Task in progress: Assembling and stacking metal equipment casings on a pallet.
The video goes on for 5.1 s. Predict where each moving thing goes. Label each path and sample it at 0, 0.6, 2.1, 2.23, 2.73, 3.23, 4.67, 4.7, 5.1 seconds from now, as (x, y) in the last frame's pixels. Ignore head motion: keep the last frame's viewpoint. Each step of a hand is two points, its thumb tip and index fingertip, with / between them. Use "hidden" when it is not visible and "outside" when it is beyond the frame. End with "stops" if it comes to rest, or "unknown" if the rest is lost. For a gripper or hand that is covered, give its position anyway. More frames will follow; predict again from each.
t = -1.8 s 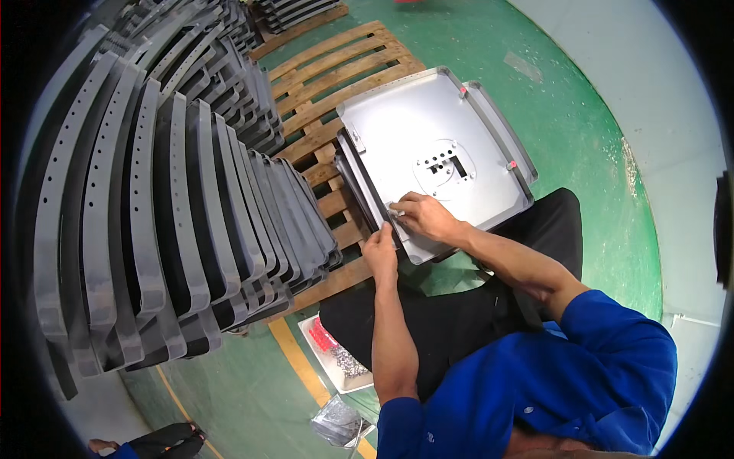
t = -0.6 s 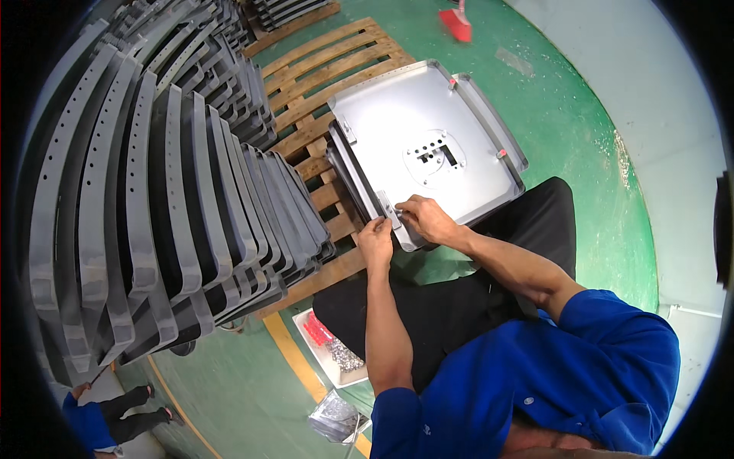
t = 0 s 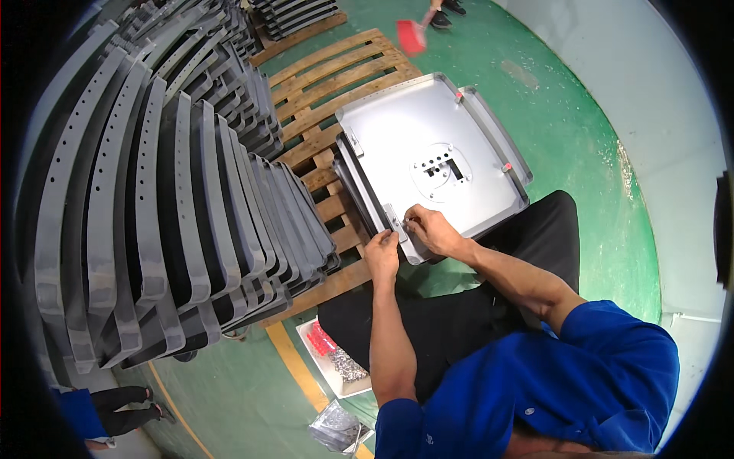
gray metal casing panel with red caps: (432, 163) (432, 163) (432, 163) (432, 163) (432, 163) (432, 163) (413, 100) (409, 98) (389, 70)
left hand: (395, 233)/(387, 232) (395, 234)/(389, 232) (394, 234)/(388, 233) (393, 233)/(387, 232) (391, 232)/(387, 231) (391, 231)/(388, 229) (342, 139)/(343, 154) (338, 131)/(339, 145) (335, 90)/(334, 99)
right hand: (410, 224)/(410, 218) (406, 226)/(404, 221) (399, 229)/(400, 226) (398, 228)/(399, 225) (397, 230)/(399, 226) (401, 230)/(399, 219) (480, 102)/(483, 111) (475, 95)/(479, 104) (442, 62)/(447, 66)

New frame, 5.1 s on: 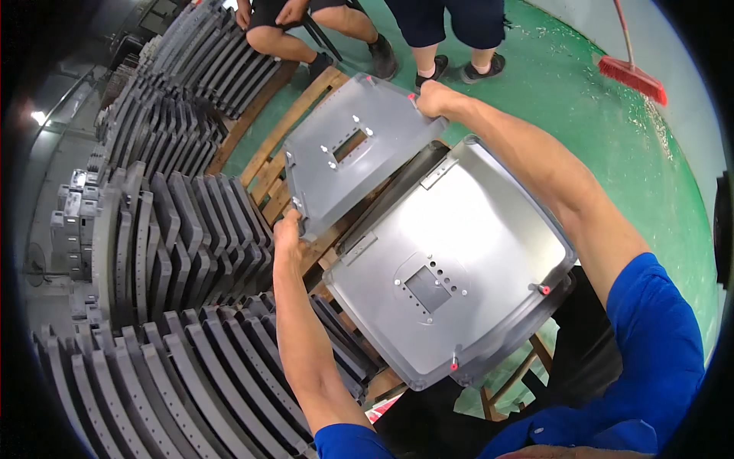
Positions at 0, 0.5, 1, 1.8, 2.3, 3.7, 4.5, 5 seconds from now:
gray metal casing panel with red caps: (353, 147) (359, 145) (364, 147) (374, 164) stops
gray metal casing panel with red caps: (445, 270) (445, 270) (445, 270) (445, 270) (442, 256) (431, 253) stops
left hand: (298, 211)/(304, 216) (317, 197)/(321, 205) (336, 202)/(336, 210) (359, 342)/(368, 352) (390, 346)/(384, 351) (379, 353)/(379, 358) (426, 434)/(434, 426) (435, 419)/(444, 409)
right hand: (418, 105)/(426, 106) (412, 110)/(416, 110) (426, 121)/(425, 125) (504, 154)/(501, 134) (526, 214)/(531, 192) (534, 220)/(534, 215) (546, 231)/(540, 222) (542, 232)/(540, 222)

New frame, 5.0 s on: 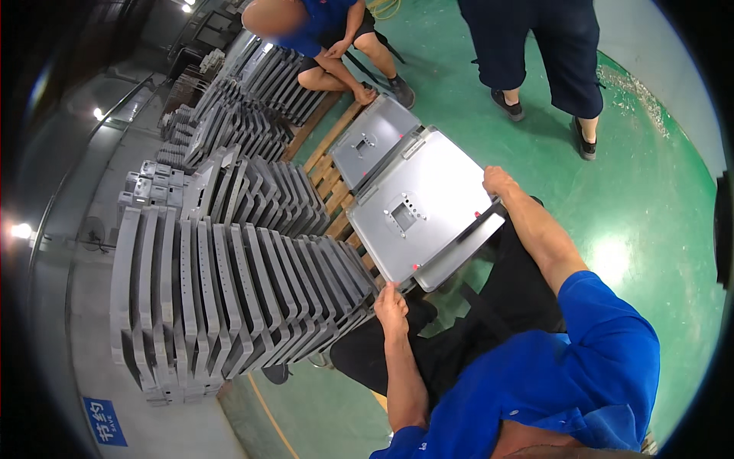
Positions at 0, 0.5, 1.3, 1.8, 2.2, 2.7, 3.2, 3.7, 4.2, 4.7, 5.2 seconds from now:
handful of small silver screws: hidden hidden (392, 248) (415, 242) (426, 257) (428, 272) (415, 264) (412, 243) (415, 234) stops
left hand: (388, 282)/(399, 284) (365, 247)/(378, 251) (376, 233)/(389, 233) (395, 232)/(412, 223) (411, 243)/(427, 234) (417, 254)/(423, 262) (402, 248)/(410, 255) (397, 230)/(404, 235) (400, 222)/(408, 227) stops
right hand: (487, 182)/(490, 178) (481, 173)/(488, 167) (491, 168)/(489, 165) (447, 188)/(438, 174) (427, 255)/(418, 249) (438, 231)/(438, 230) (453, 179)/(451, 176) (433, 155)/(432, 154) (427, 136)/(425, 134) (424, 142)/(424, 141) (427, 142)/(425, 143)

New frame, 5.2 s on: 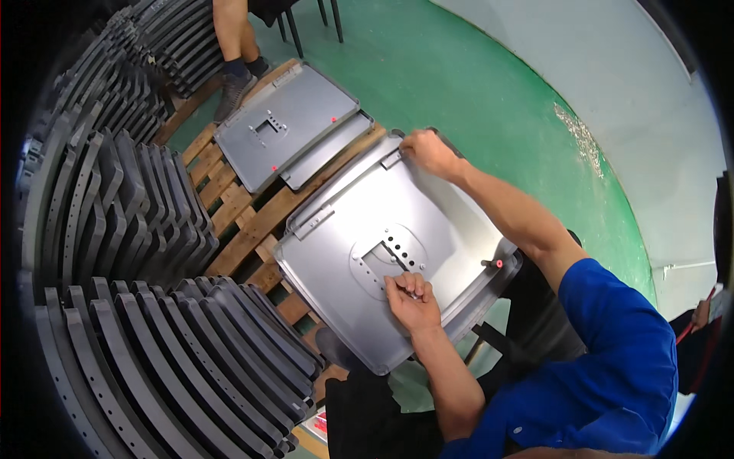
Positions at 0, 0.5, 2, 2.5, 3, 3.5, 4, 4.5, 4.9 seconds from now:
handful of small silver screws: (413, 295) (401, 290) (400, 296) (400, 295) (401, 295) (394, 298) (395, 298) (391, 300) (389, 301)
left hand: (385, 278)/(401, 285) (374, 281)/(391, 277) (374, 285)/(391, 286) (376, 284)/(393, 286) (375, 284)/(392, 288) (365, 289)/(383, 286) (364, 291)/(379, 264) (366, 290)/(375, 268) (367, 290)/(378, 272)
right hand: (411, 149)/(403, 148) (405, 172)/(393, 162) (407, 152)/(403, 149) (406, 152)/(398, 152) (405, 153)/(403, 152) (396, 156)/(395, 155) (402, 293)/(382, 289) (400, 304)/(385, 296) (394, 300)/(386, 289)

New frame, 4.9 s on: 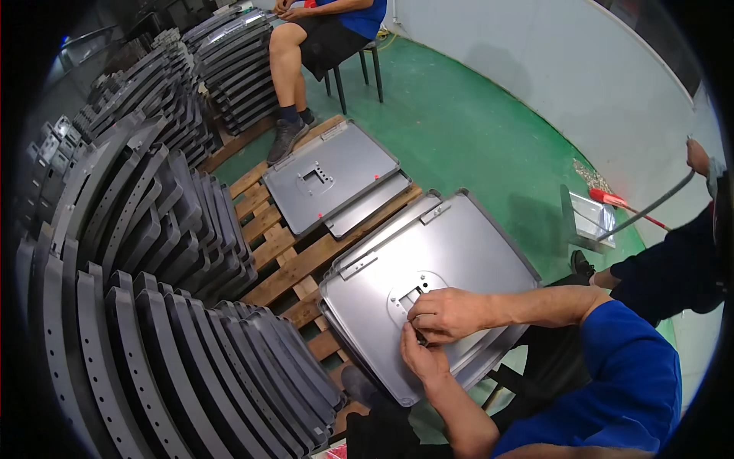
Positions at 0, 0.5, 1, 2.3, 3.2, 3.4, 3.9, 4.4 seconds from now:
handful of small silver screws: (422, 339) (420, 346) hidden hidden (389, 365) stops
left hand: (404, 328)/(414, 313) (400, 333)/(412, 329) (375, 345)/(389, 344) (342, 374)/(360, 376) (359, 363)/(373, 339) (362, 361)/(373, 338) (368, 354)/(375, 337) (371, 353)/(381, 352)
right hand: (428, 335)/(422, 325) (423, 335)/(414, 327) (398, 285)/(392, 281) (371, 266)/(365, 263) (396, 361)/(389, 355) (399, 365)/(390, 359) (392, 366)/(385, 358) (389, 352)/(379, 347)

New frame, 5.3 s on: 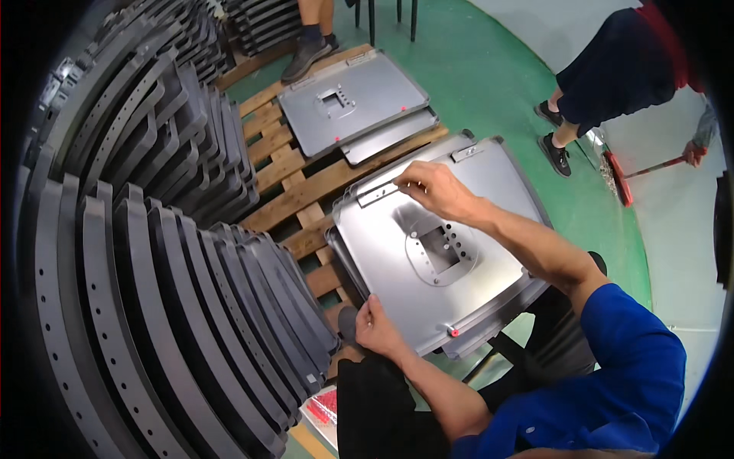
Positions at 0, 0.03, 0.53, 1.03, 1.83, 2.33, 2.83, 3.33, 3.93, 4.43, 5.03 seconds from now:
gray metal casing panel with red caps: (440, 239) (440, 239) (440, 239) (440, 239) (440, 239) (441, 241) (444, 233) (488, 224) (474, 225) (456, 148) (353, 103)
left hand: (367, 300)/(368, 301) (371, 298)/(371, 299) (376, 296)/(373, 298) (376, 297)/(373, 299) (380, 301)/(377, 308) (371, 296)/(368, 313) (368, 292)/(366, 302) outside/(420, 346) (494, 372)/(486, 365) (437, 230)/(432, 254) (334, 143)/(331, 155)
right hand: (407, 191)/(398, 185) (406, 188)/(398, 182) (387, 193)/(382, 192) (387, 194)/(383, 193) (454, 177)/(449, 153) (521, 206)/(527, 210) (528, 201)/(529, 212) (550, 225)/(535, 232) (544, 275)/(528, 279) (551, 167)/(547, 176) (436, 83)/(442, 92)

